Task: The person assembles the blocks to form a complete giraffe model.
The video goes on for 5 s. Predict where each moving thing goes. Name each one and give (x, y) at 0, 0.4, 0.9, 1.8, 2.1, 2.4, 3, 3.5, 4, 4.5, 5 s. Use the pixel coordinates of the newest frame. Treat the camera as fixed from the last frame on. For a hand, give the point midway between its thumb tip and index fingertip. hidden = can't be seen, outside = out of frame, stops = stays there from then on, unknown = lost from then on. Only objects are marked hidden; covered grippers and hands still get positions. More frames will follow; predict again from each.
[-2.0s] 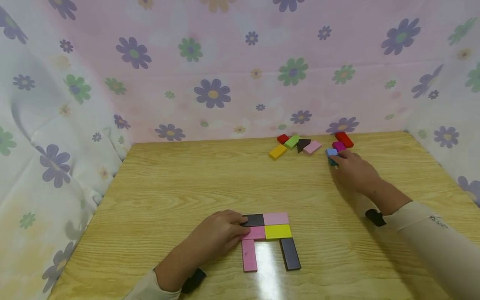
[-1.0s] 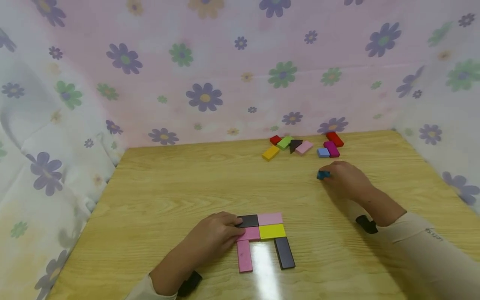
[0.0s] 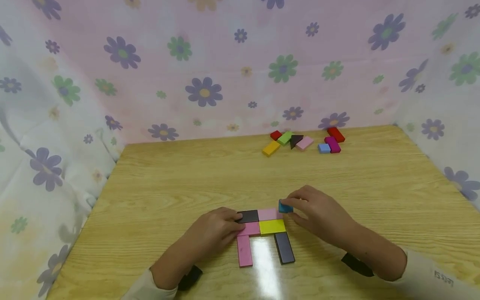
teal square block: (285, 207) (255, 261) (246, 283) (247, 276) stops
light blue square block: (324, 148) (324, 148) (324, 148) (324, 148) (324, 148) (324, 148) (324, 148) (320, 149) (321, 155) (322, 159) (314, 174)
right hand: (291, 212) (259, 266) (254, 279) (253, 267) (279, 217) (303, 182) (326, 153) (324, 152) (327, 158) (327, 162) (319, 177)

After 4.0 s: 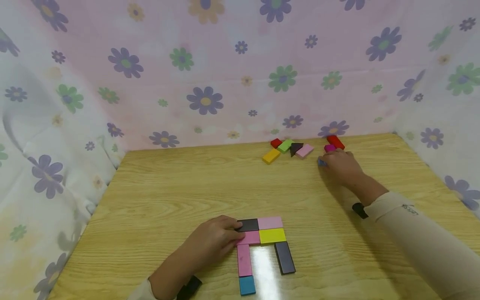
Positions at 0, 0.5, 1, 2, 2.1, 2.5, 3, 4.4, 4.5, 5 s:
light blue square block: (321, 163) (322, 166) (314, 182) (292, 280) (291, 286) (291, 290) (290, 287) (292, 283) stops
right hand: (326, 165) (327, 169) (319, 184) (294, 280) (293, 288) (292, 295) (291, 290) (277, 158) (276, 157) (273, 161)

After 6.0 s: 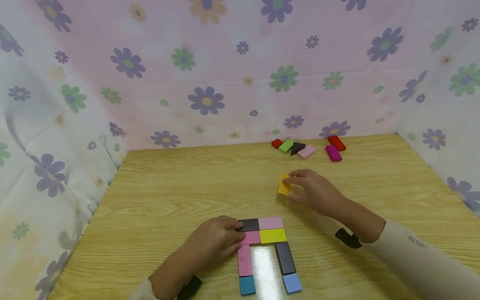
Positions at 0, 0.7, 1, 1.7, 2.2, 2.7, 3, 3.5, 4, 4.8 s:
orange rectangular block: (285, 185) (289, 214) (289, 215) stops
light pink rectangular block: (307, 152) (307, 152) (307, 152) (307, 152) (307, 152) (307, 152) (304, 151) (303, 152) (309, 155) (289, 192)
right hand: (291, 191) (295, 222) (296, 223) (297, 225) (299, 200) (311, 157) (309, 154) (309, 156) (312, 157) (295, 198)

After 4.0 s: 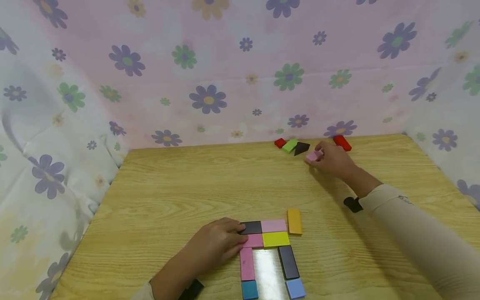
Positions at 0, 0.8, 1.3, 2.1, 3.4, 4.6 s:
light pink rectangular block: (314, 156) (293, 195) stops
lime green rectangular block: (289, 145) (289, 145) (289, 145) (289, 145) (287, 147) (288, 172)
right hand: (317, 158) (298, 200) (297, 202) (296, 184) (291, 148) (293, 174)

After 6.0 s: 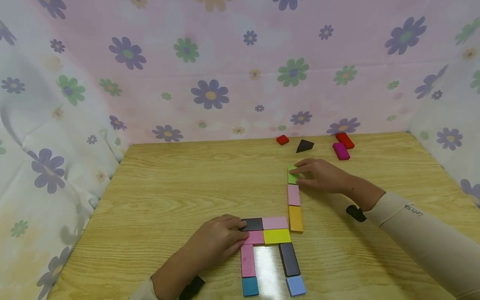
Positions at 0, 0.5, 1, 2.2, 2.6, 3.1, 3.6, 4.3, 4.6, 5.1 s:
magenta rectangular block: (341, 151) (341, 151) hidden (341, 155) (332, 151) (294, 150) (293, 154) (293, 157) stops
right hand: (299, 178) (303, 167) (328, 153) (341, 157) (333, 154) (296, 150) (294, 156) (296, 158) (297, 158) (296, 149)

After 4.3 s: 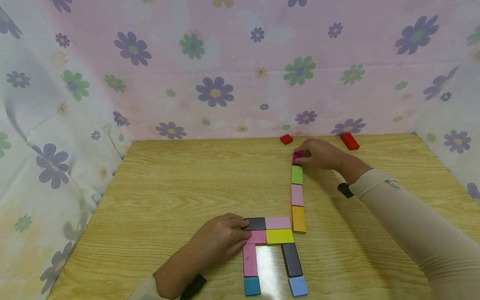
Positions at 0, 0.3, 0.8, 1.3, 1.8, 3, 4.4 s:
small red square block: (287, 139) (287, 139) (287, 139) (285, 140) (286, 140) (296, 143) (299, 146)
right hand: (301, 158) (302, 158) (300, 149) (294, 142) (292, 141) (301, 145) (309, 142)

